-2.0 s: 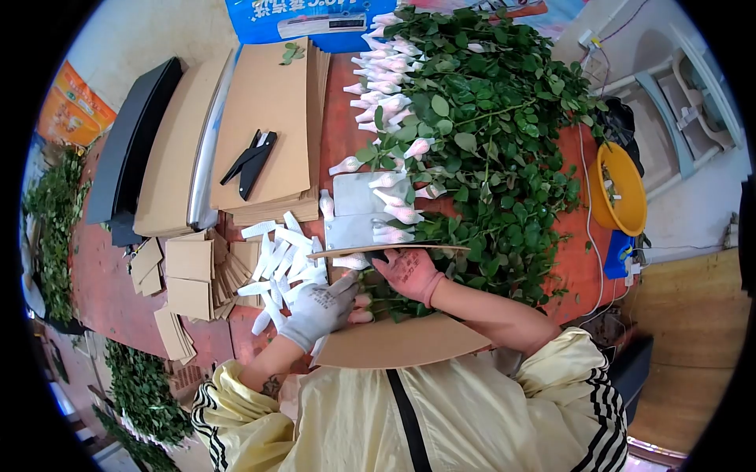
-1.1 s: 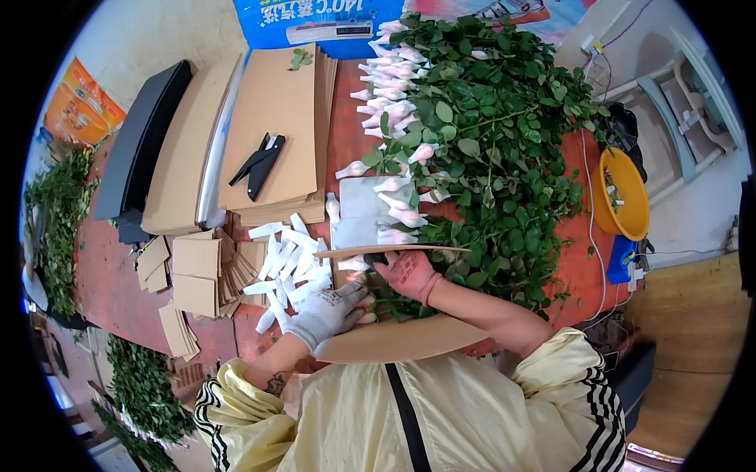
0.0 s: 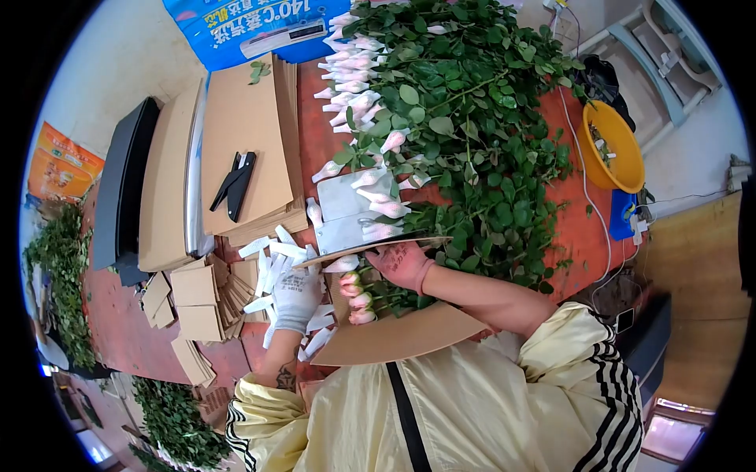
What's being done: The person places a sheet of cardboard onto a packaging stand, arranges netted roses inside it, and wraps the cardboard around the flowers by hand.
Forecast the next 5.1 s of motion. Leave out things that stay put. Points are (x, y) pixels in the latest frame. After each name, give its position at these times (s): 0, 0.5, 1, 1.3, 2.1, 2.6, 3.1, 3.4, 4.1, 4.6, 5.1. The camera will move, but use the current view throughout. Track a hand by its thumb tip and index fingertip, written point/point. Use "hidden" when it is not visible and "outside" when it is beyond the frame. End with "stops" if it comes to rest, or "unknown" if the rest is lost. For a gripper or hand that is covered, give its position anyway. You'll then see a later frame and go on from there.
white mesh bud sleeve: (341, 264) (235, 257) stops
bunch of bare pink roses: (387, 295) (385, 295) (384, 295) (383, 297) (384, 297) (382, 290) (379, 285) (381, 285) (379, 285) (383, 277) (384, 275)
left hand: (315, 276)/(311, 248) (258, 286)/(253, 269) (348, 300)/(349, 287) (342, 289)/(346, 282) (339, 283)/(345, 273) (352, 292)/(349, 269) (353, 291)/(347, 272) (356, 293)/(349, 274) (359, 305)/(348, 277) (309, 300)/(305, 281) (317, 329)/(323, 323)
right hand: (368, 256)/(367, 243) (373, 261)/(368, 248) (374, 267)/(367, 257) (375, 274)/(374, 266) (371, 272)/(366, 264) (388, 305)/(384, 290) (381, 303)/(381, 296) (378, 304)/(378, 292) (383, 316)/(385, 303) stops

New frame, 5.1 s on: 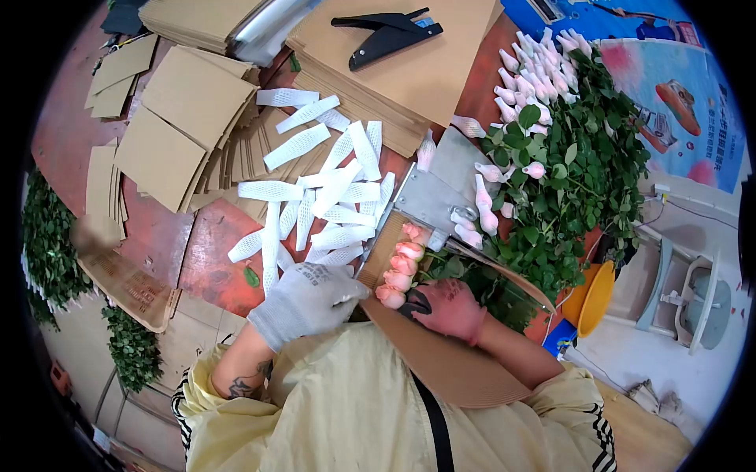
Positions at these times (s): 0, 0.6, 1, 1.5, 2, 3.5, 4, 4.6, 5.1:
black plier stapler: (390, 34) (390, 34) (390, 34) (390, 34) (390, 34) (390, 34) (390, 34) (284, 4) (164, 108)
bunch of bare pink roses: (435, 271) (434, 273) (435, 272) (433, 273) (433, 273) (456, 298) stops
left hand: (356, 300)/(361, 292) (353, 321)/(365, 311) (361, 298)/(367, 290) (375, 292)/(366, 288) (396, 314)/(386, 306) (322, 190)/(317, 139) (307, 55)/outside (287, 52)/(256, 20) (178, 136)/(146, 90)
right hand: (414, 314)/(421, 300) (417, 313)/(424, 295) (424, 316)/(427, 300) (419, 312)/(426, 302) (417, 312)/(425, 302) (504, 372)/(501, 332) (494, 362)/(507, 321) (518, 365)/(515, 334) (513, 362)/(509, 332)

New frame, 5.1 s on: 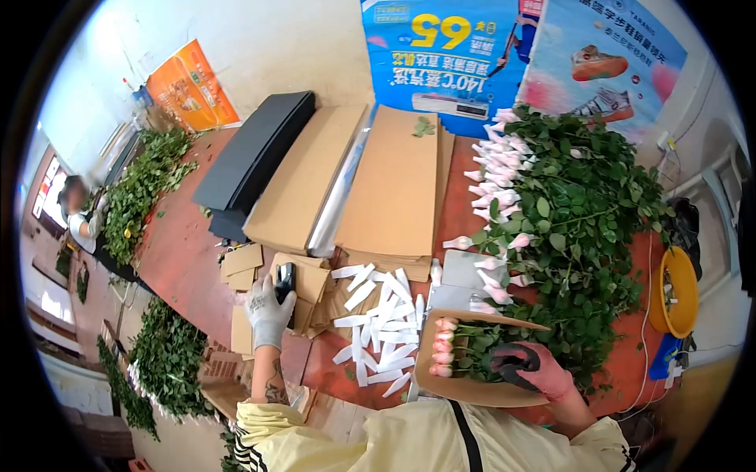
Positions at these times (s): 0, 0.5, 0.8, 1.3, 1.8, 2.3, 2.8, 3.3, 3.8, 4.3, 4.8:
black plier stapler: (285, 283) (290, 291) (290, 291) (290, 291) (290, 291) (290, 291) (290, 291) (290, 291) (290, 291) (292, 274) (331, 297)
large corrugated cardboard sheet: (393, 182) (406, 184) (483, 206) (494, 260) (475, 252) (482, 279) (463, 390) (475, 295) (475, 290) (479, 279) (484, 266)
left hand: (296, 294)/(274, 275) (370, 254)/(370, 242) (437, 273)/(445, 263) (426, 354)/(414, 316) (428, 338)/(424, 348) (423, 345)/(417, 355) (451, 319)/(438, 298) (433, 257)/(417, 237) (419, 353)/(417, 363) (328, 299)/(309, 282) (345, 313)/(329, 289)
right hand: (513, 374)/(501, 354) (508, 379)/(496, 360) (597, 302)/(535, 295) (528, 362)/(522, 335) (512, 367)/(509, 349) (519, 385)/(516, 380) (449, 369)/(440, 349) (445, 373)/(433, 349) (449, 374)/(437, 351) stops

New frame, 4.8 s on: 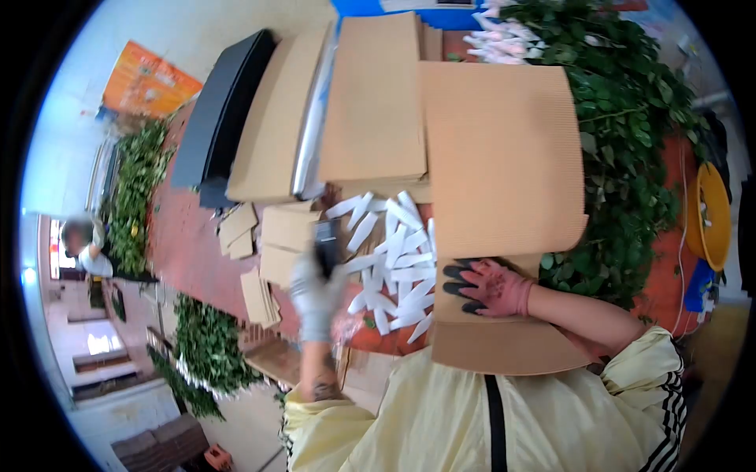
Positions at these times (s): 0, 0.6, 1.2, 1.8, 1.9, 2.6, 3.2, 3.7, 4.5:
black plier stapler: (326, 245) (387, 251) stops
large corrugated cardboard sheet: (502, 177) (513, 176) (497, 190) (499, 209) (498, 208) (508, 192) (509, 202) (511, 191) (506, 196)
small cardboard strip: (255, 297) (253, 290) (400, 327) (485, 299) (485, 297) (479, 290) (479, 286) stops
left hand: (342, 264)/(319, 239) (260, 293)/(229, 292) (330, 368)/(362, 301) (443, 282)/(436, 257) (442, 286)/(436, 266) (451, 251)/(436, 220) (467, 251)/(452, 228) (466, 248)/(458, 231) (447, 301)/(441, 277)
right hand: (476, 315)/(462, 292) (477, 311)/(465, 289) (485, 334)/(466, 273) (503, 285)/(498, 292) (501, 280)/(499, 282) (496, 273)/(505, 255) (498, 274)/(503, 257) (499, 276)/(507, 265) (498, 277)/(504, 265)

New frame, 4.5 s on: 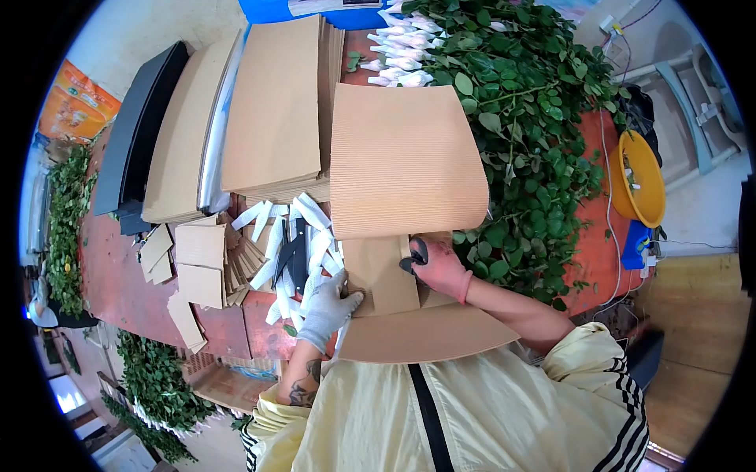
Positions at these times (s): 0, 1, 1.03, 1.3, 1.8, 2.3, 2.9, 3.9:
large corrugated cardboard sheet: (405, 183) (410, 184) (411, 185) (408, 184) (407, 174) (403, 175) (395, 158) (373, 164)
netted pink rose with leafy stem: hidden hidden hidden hidden hidden hidden (540, 188) (558, 149)
left hand: (359, 297)/(351, 273) (361, 296)/(351, 283) (362, 296)/(351, 284) (363, 296)/(352, 282) (363, 297)/(354, 275) (362, 297)/(348, 275) (384, 306)/(389, 270) (388, 306)/(396, 270)
right hand: (409, 265)/(414, 253) (411, 267)/(414, 249) (411, 268)/(414, 249) (404, 265)/(414, 248) (403, 305)/(388, 271) (402, 306)/(382, 271) (423, 296)/(410, 265) (522, 156)/(511, 148)

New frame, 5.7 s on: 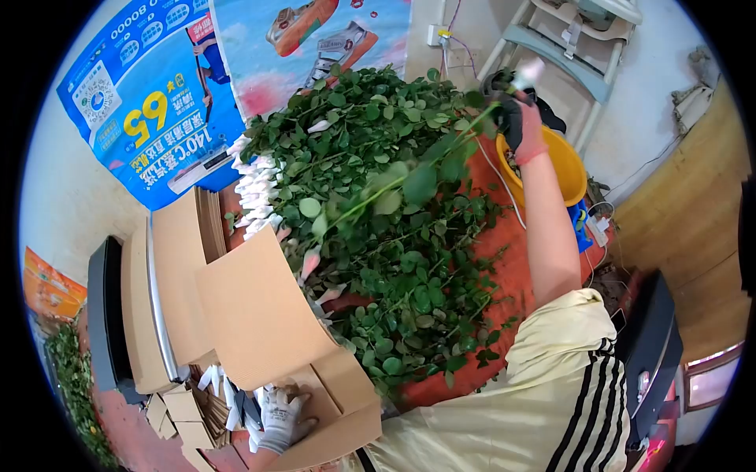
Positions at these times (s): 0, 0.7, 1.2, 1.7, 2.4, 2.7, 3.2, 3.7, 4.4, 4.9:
large corrugated cardboard sheet: (269, 314) (266, 315) (241, 328) (241, 328) (241, 328) (241, 328) (241, 328) (241, 328) (293, 348) (295, 345)
netted pink rose with leafy stem: (455, 144) (459, 164) (516, 213) (521, 234) (516, 266) (509, 251) (583, 221) (551, 240) (421, 232) (441, 192)
leafy long-stemmed rose: (372, 198) (375, 230) (406, 229) (416, 214) (414, 217) (397, 205) (328, 164) (302, 131) (317, 158) (317, 158)
left hand: (316, 424)/(307, 399) (310, 422)/(301, 398) (366, 287)/(352, 242) (365, 265)/(354, 244) (393, 249)/(386, 234) (372, 235)/(369, 221) (308, 199)/(301, 191) (311, 126)/(293, 76) (333, 317)/(331, 315) (330, 302)/(323, 287)
right hand: (502, 101)/(494, 98) (501, 102)/(495, 86) (638, 189)/(636, 180) (617, 246)/(585, 230) (592, 305)/(566, 290) (587, 290)/(566, 276) (647, 252)/(656, 237) (614, 260)/(616, 243) (379, 259)/(377, 253) (399, 205)/(390, 200)

